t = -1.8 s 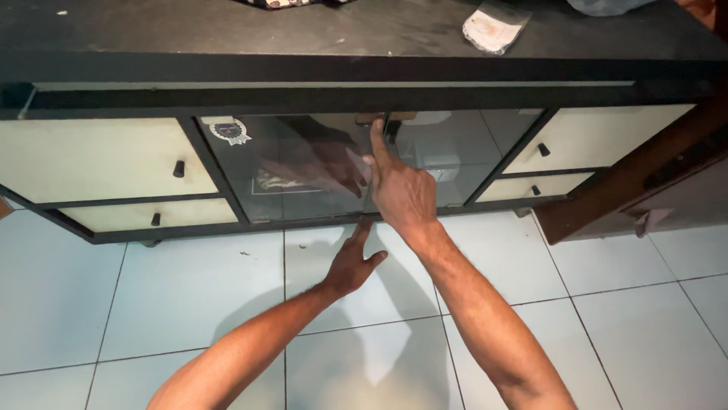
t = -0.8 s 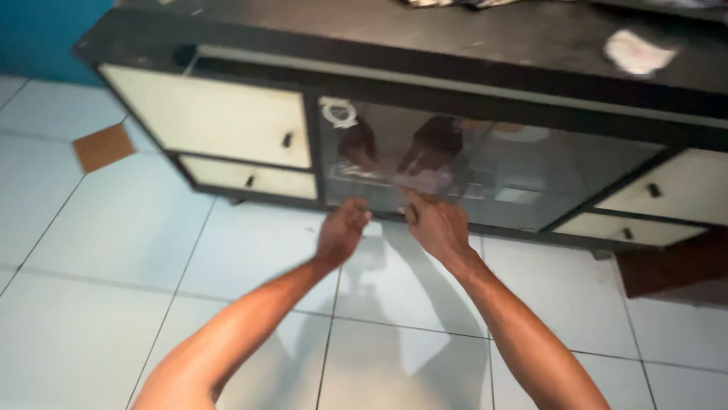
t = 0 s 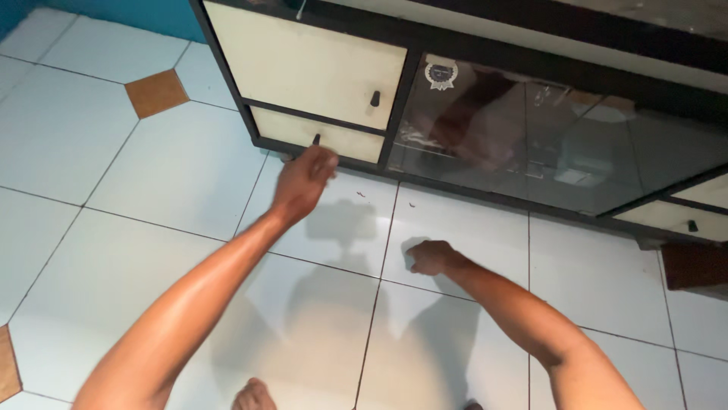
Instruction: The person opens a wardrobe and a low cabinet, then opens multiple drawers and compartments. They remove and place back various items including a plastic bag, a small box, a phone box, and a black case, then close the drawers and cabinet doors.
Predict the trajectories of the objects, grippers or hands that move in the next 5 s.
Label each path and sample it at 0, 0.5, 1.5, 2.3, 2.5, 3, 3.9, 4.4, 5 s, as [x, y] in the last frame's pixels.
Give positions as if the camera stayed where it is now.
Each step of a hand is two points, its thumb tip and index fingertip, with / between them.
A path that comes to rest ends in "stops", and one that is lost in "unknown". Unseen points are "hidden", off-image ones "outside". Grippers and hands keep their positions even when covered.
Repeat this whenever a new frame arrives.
cream cabinet door: [309, 66] [309, 66] [309, 66] [229, 113] [167, 117] [162, 109] stops
small black box lid with gold emblem: hidden hidden hidden [289, 63] [289, 63] [289, 63] [295, 68] [303, 111] [339, 142]
left hand: [332, 157]/[331, 157] [365, 107]/[356, 110] [364, 112]/[348, 104] [231, 196]/[227, 199] [110, 177]/[133, 177] [246, 225]/[246, 217] [310, 78]/[277, 53] [315, 139]/[287, 94] [314, 147]/[326, 137]
right hand: [414, 269]/[411, 254] [406, 275]/[404, 263] [403, 275]/[402, 269] [392, 258]/[402, 257] [384, 218]/[384, 215] [340, 149]/[344, 118] [337, 166]/[338, 131] [336, 136]/[351, 114] [336, 159]/[350, 119]

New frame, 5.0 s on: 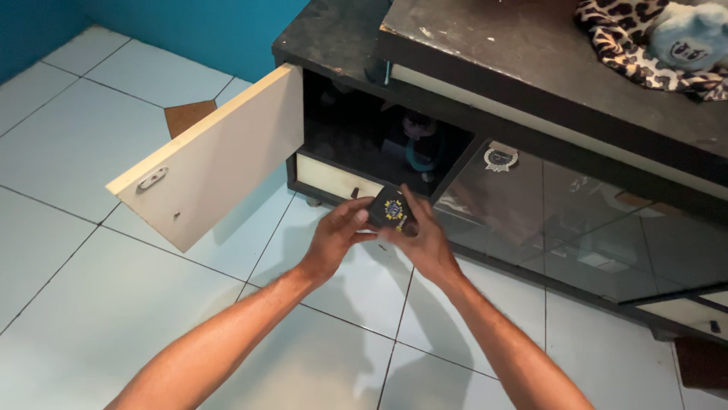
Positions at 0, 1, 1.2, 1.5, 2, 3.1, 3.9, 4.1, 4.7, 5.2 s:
small black box lid with gold emblem: [391, 211] [441, 247] [458, 252] [487, 251] [499, 263] [425, 329] [419, 298] stops
small black box base with MINI label: hidden [430, 252] [454, 255] [491, 256] [515, 276] [412, 327] [393, 284] stops
left hand: [366, 213]/[375, 200] [420, 271]/[416, 233] [437, 274]/[437, 231] [459, 272]/[459, 226] [481, 278]/[478, 239] [396, 315]/[399, 308] [389, 237]/[387, 227] [378, 244]/[385, 228] [389, 229]/[384, 217] [388, 242]/[387, 225]
right hand: [384, 226]/[402, 186] [435, 275]/[446, 222] [452, 279]/[458, 230] [474, 278]/[479, 234] [484, 279]/[495, 239] [423, 352]/[429, 311] [417, 318]/[421, 279] [413, 314]/[418, 275] stops

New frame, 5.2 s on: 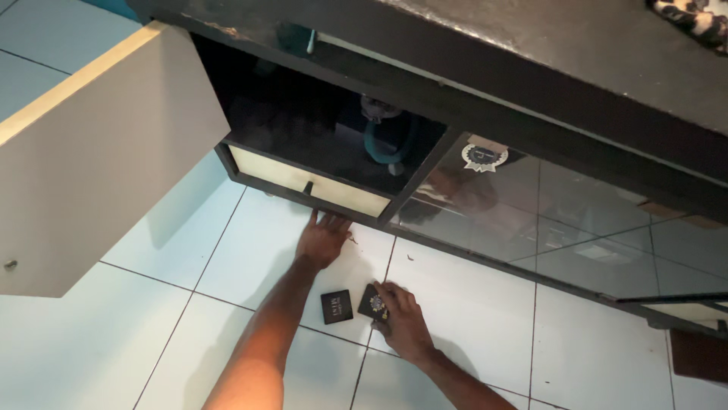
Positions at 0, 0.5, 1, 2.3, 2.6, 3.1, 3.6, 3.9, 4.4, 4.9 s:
small black box lid with gold emblem: [374, 303] [376, 303] [375, 304] [373, 309] [373, 307] [373, 316] [374, 328] [374, 328] [374, 328] hidden
small black box base with MINI label: [336, 306] [336, 306] [336, 306] [336, 306] [336, 306] [338, 322] [366, 313] [403, 341] outside outside
left hand: [349, 235]/[350, 214] [352, 229]/[347, 209] [349, 243]/[348, 221] [317, 200]/[308, 190] [338, 236]/[332, 227] [339, 252]/[341, 250] [339, 267]/[340, 262] [384, 301]/[383, 296] [387, 333]/[390, 328] [385, 409]/[381, 398]
right hand: [373, 327]/[376, 281] [376, 329]/[378, 283] [375, 329]/[377, 283] [372, 334]/[373, 287] [372, 332]/[374, 287] [354, 342]/[349, 297] [367, 319]/[381, 275] [397, 326]/[417, 283] [422, 372]/[431, 342] [390, 391]/[415, 354]

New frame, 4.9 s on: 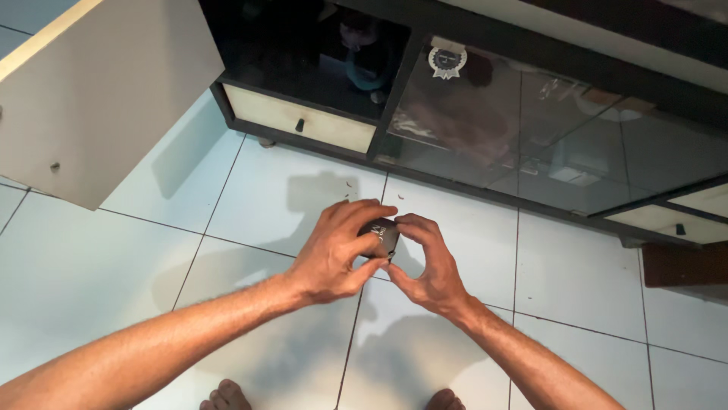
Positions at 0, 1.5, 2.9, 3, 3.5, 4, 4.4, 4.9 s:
small black box lid with gold emblem: hidden hidden hidden hidden hidden hidden [373, 237] [379, 207]
small black box base with MINI label: [381, 238] [386, 239] [387, 245] [388, 246] [388, 240] [377, 221] [355, 204] [354, 210]
left hand: [378, 265]/[375, 256] [370, 267]/[381, 210] [376, 271]/[385, 224] [376, 272]/[386, 222] [376, 265]/[368, 222] [370, 248]/[367, 229] [352, 231]/[346, 202] [358, 237]/[340, 183]
right hand: [384, 266]/[401, 227] [414, 257]/[413, 245] [421, 234]/[427, 224] [413, 246]/[415, 237] [406, 256]/[399, 241] [420, 227]/[414, 210] [376, 257]/[380, 227] [392, 238]/[393, 197]

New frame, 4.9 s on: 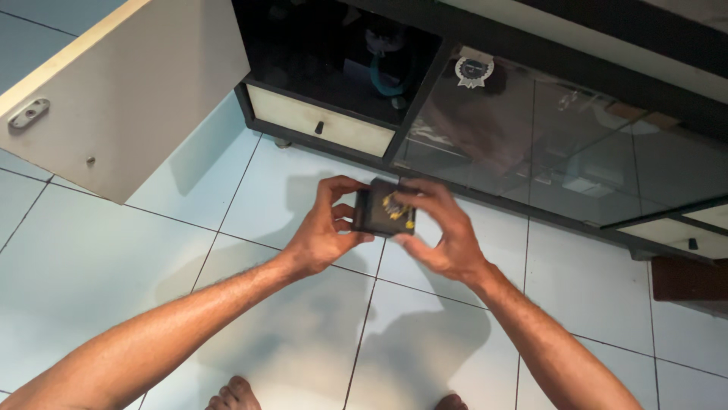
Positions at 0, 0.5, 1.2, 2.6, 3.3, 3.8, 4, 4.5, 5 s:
small black box lid with gold emblem: [391, 208] [385, 209] [331, 117] [311, 31] stops
blue Vivo V23e phone box: [364, 71] [364, 71] [364, 71] [364, 71] [364, 71] [364, 71] [364, 71] [364, 71] [387, 69]
crumpled pale purple cloth: [383, 41] [383, 41] [383, 41] [383, 41] [373, 26] [339, 33] [322, 7] hidden hidden
teal ring-shaped band: [390, 76] [390, 76] [390, 76] [390, 76] [390, 76] [390, 76] [390, 76] [397, 39] [367, 32]
left hand: [369, 237]/[354, 184] [377, 229]/[361, 177] [319, 116]/[316, 111] [329, 100]/[321, 66] [384, 43]/[388, 25] [333, 56]/[330, 49] [323, 29]/[323, 13] [381, 49]/[383, 44] [400, 70]/[371, 24]
right hand: [402, 239]/[406, 199] [391, 241]/[390, 203] [331, 144]/[341, 104] [347, 106]/[356, 71] [361, 114]/[380, 71] [368, 123]/[380, 87] [361, 129]/[370, 96] [360, 140]/[363, 115] [360, 142]/[366, 115]

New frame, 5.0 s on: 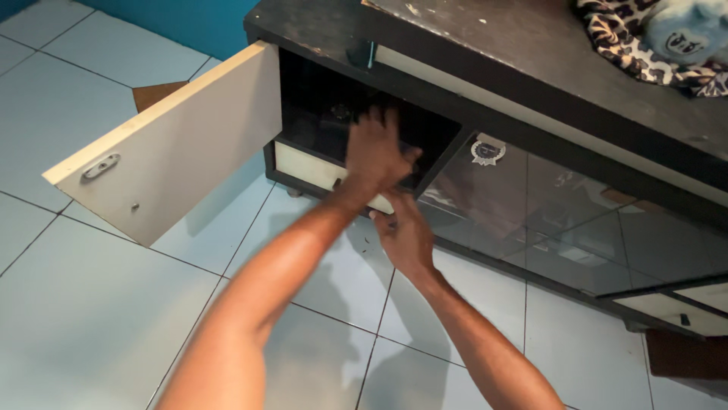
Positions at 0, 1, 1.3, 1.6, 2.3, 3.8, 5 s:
blue Vivo V23e phone box: [403, 151] [373, 200] [377, 250] [383, 287] [398, 290] [387, 313] [383, 317]
teal ring-shaped band: [385, 119] [319, 105] stops
left hand: [411, 148]/[385, 106] [347, 249]/[329, 199] [347, 310]/[331, 259] [333, 265]/[347, 257] [366, 270]/[399, 275] [381, 307]/[368, 267] [371, 285]/[386, 279]
right hand: [374, 216]/[381, 190] [436, 207]/[414, 195] [408, 235]/[407, 218] [410, 257]/[415, 227] [388, 315]/[419, 252] [404, 306]/[395, 278] [373, 328]/[406, 273]

